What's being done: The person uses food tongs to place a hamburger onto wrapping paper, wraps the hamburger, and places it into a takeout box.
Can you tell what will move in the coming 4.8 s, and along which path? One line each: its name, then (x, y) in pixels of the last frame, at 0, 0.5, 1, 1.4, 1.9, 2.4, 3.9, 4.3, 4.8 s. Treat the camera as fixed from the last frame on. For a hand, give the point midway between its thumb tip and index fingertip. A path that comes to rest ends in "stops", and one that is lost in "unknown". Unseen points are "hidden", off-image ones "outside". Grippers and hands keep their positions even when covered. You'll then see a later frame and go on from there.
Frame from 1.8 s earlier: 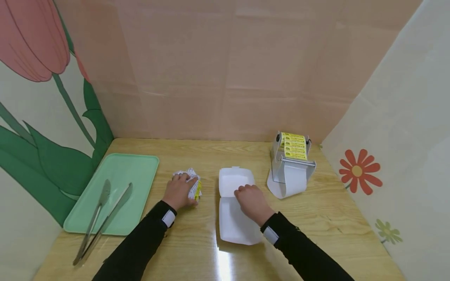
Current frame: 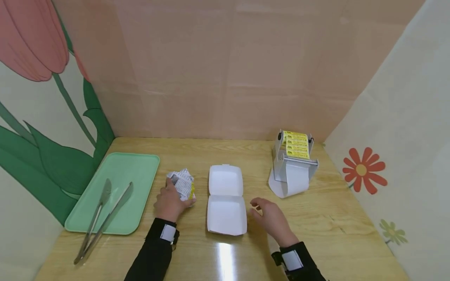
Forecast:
paper-wrapped hamburger: (181, 186) (189, 186) (229, 209) (227, 216) (225, 217) (225, 218) (228, 219) (226, 213) (221, 213)
left hand: (192, 188) (197, 188) (235, 208) (238, 217) (234, 215) (219, 209) (227, 215) (225, 208) (219, 202)
right hand: (262, 207) (261, 210) (248, 207) (245, 216) (245, 217) (259, 218) (256, 216) (252, 209) (249, 208)

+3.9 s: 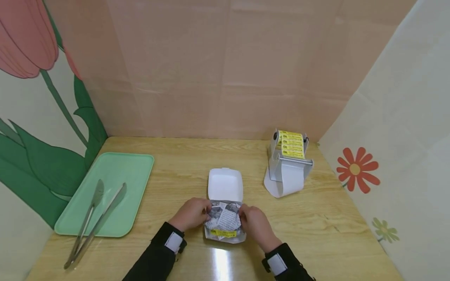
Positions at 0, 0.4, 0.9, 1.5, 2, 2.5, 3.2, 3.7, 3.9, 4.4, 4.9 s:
paper-wrapped hamburger: (224, 219) (222, 214) (217, 213) stops
left hand: (222, 215) (221, 208) (215, 203) (215, 191) (217, 195) (213, 192) (214, 202) (216, 201) (216, 199) (214, 195) (214, 199)
right hand: (251, 216) (248, 209) (245, 208) (249, 193) (249, 188) (250, 189) (246, 191) (249, 191) (249, 191) (248, 189) (248, 186)

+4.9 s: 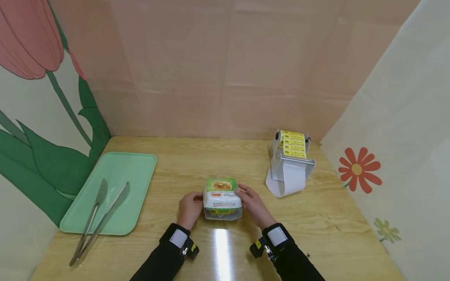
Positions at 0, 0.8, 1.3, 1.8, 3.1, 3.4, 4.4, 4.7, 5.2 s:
left hand: (216, 198) (219, 200) (225, 204) (223, 201) (219, 201) (218, 202) (222, 199) (222, 200) (219, 201)

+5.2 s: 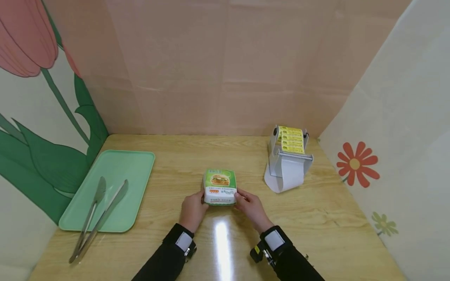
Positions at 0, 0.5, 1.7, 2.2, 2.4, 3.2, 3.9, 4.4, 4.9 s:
left hand: (217, 198) (219, 196) (213, 189) stops
right hand: (247, 191) (245, 191) (241, 188) (234, 186) (235, 186) (232, 185) (230, 188) (232, 184) (232, 184)

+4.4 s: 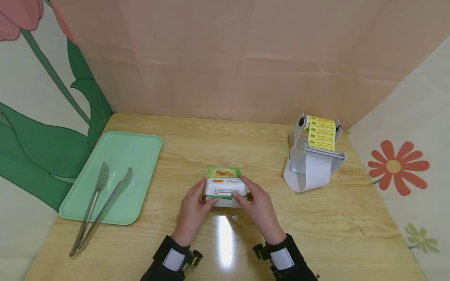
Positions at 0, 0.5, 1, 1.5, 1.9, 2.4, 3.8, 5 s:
clamshell takeout box: (225, 186) (225, 187) (224, 187) (223, 187) (218, 186) (216, 186) stops

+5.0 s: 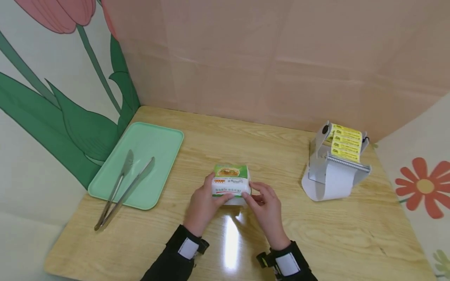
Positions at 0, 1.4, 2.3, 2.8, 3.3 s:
clamshell takeout box: (231, 184) (233, 187) (238, 188) stops
right hand: (258, 189) (260, 192) (266, 192) (265, 196) (263, 197)

